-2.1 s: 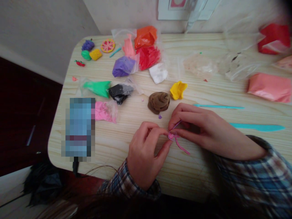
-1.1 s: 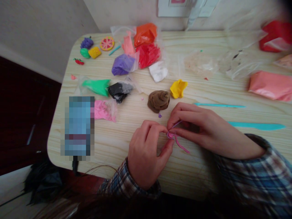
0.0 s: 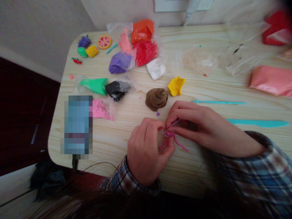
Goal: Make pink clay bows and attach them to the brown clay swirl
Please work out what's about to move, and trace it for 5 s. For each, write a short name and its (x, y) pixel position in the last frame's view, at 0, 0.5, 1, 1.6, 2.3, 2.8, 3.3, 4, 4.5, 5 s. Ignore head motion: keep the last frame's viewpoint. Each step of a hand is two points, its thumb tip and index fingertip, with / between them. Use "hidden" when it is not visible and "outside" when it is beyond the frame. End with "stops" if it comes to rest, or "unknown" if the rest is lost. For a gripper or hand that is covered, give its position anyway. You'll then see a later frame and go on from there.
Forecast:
thin purple clay strip: (174, 123) (174, 124) (174, 124) (175, 125) (193, 122) hidden hidden hidden hidden hidden
left hand: (166, 135)/(165, 130) (165, 135)/(165, 132) (165, 134)/(166, 127) (162, 136)/(165, 126) (162, 137)/(159, 118) unknown
right hand: (168, 128)/(168, 132) (169, 128)/(167, 132) (168, 129)/(168, 133) (169, 130)/(169, 133) (187, 126)/(185, 128) unknown

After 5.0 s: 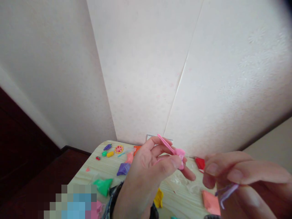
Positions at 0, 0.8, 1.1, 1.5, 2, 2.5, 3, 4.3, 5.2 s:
pink clay bow: (179, 156) (192, 158) (192, 157) (192, 158) (194, 158) (194, 157) (193, 157) (195, 159) (193, 158)
thin purple clay strip: (229, 190) (205, 153) (205, 154) (201, 153) (202, 151) (202, 151) (201, 154) (208, 157) (211, 160)
left hand: (184, 156)/(173, 149) (196, 164)/(194, 157) (204, 162)/(196, 159) (203, 162)/(195, 157) (204, 166)/(196, 158) (206, 164)/(195, 158) (201, 158)/(194, 159) (198, 159)/(193, 155) (194, 157)/(189, 151)
right hand: (235, 185)/(231, 181) (209, 154)/(213, 157) (208, 156)/(211, 158) (201, 154)/(205, 152) (202, 153)/(206, 153) (201, 152)/(205, 154) (198, 155)/(200, 149) (211, 156)/(209, 159) (198, 160)/(197, 160)

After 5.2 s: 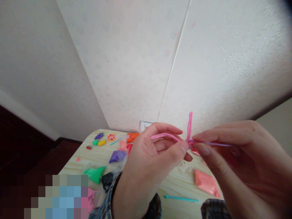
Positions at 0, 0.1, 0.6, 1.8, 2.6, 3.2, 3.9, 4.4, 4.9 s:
pink clay bow: (189, 143) (190, 144) (188, 144) (183, 143) (186, 145) (184, 149) (185, 150) (186, 150) (183, 148)
thin purple clay strip: (214, 144) (215, 144) (210, 146) (196, 144) (198, 145) (197, 148) (191, 143) stops
left hand: (191, 142)/(184, 135) (190, 141)/(185, 135) (195, 146)/(181, 133) (185, 139)/(179, 132) (193, 147)/(185, 137) (192, 150)/(175, 127) (191, 150)/(175, 125) (196, 156)/(188, 137) (189, 147)/(194, 142)
right hand: (196, 146)/(194, 145) (198, 145)/(197, 145) (195, 147)/(193, 149) (199, 145)/(196, 145) (197, 147)/(197, 148) (193, 151)/(190, 150) (196, 150)/(194, 150) unknown

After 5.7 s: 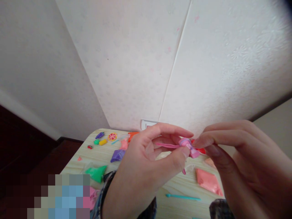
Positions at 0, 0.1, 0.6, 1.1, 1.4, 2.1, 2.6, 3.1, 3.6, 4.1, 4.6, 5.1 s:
pink clay bow: (188, 147) (189, 148) (188, 147) (188, 147) (189, 148) (193, 147) (193, 149) (194, 148) (195, 150) (203, 154) (193, 156) (187, 151)
thin purple clay strip: (194, 147) (195, 147) (197, 145) (195, 147) (196, 150) (211, 145) (206, 145) (208, 146) (206, 145) (213, 147) (221, 149) (220, 148)
left hand: (194, 147)/(194, 138) (194, 148)/(194, 138) (193, 147)/(192, 139) (192, 147)/(193, 139) (193, 147)/(193, 140) (199, 151)/(190, 146) (198, 153)/(192, 148) (202, 152)/(194, 150) (217, 170)/(192, 139) (212, 164)/(199, 139) (195, 146)/(191, 137) (188, 145)/(195, 143)
right hand: (204, 146)/(194, 151) (205, 145)/(194, 150) (204, 148)/(196, 148) (209, 148)/(197, 151) (205, 148)/(194, 153) (209, 149)/(203, 150) (212, 145)/(206, 150) (209, 146)/(207, 148) (208, 146)/(206, 150) (203, 145)/(199, 144) (202, 146)/(199, 149) (206, 147)/(203, 148)

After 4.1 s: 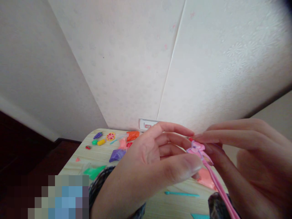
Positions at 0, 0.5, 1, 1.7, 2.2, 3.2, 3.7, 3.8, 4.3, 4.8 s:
pink clay bow: (199, 152) (189, 154) (184, 149) (187, 150) (188, 150) (188, 151) (190, 151) (191, 152) stops
thin purple clay strip: (209, 145) (216, 146) (216, 145) (215, 148) (215, 147) (199, 142) (195, 146) (196, 147) stops
left hand: (208, 161)/(195, 137) (192, 144)/(188, 136) (185, 143)/(192, 141) (188, 145)/(192, 142) (187, 145)/(196, 141) (189, 145)/(195, 145) (191, 143)/(196, 142) (192, 144)/(197, 144) (192, 144)/(197, 145) (195, 145)/(199, 145)
right hand: (200, 142)/(196, 142) (199, 144)/(195, 147) (203, 145)/(200, 146) (199, 144)/(197, 145) (199, 145)/(197, 147) (203, 145)/(201, 144) (199, 148)/(198, 148) (201, 146)/(198, 147) (204, 148)/(201, 150) (201, 147)/(203, 151)

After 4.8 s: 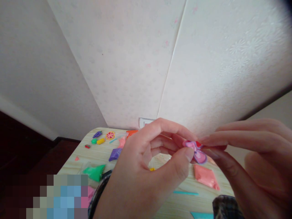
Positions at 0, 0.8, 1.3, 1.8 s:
pink clay bow: (195, 151) (190, 150) (180, 145) (181, 143)
thin purple clay strip: (201, 147) (198, 151) (200, 156) (204, 155)
left hand: (198, 146)/(202, 146) (192, 144)/(193, 138) (189, 143)/(193, 137) (187, 140)/(187, 130)
right hand: (204, 147)/(207, 152) (197, 149)/(197, 152) (193, 151)/(196, 155) (195, 152)/(198, 156)

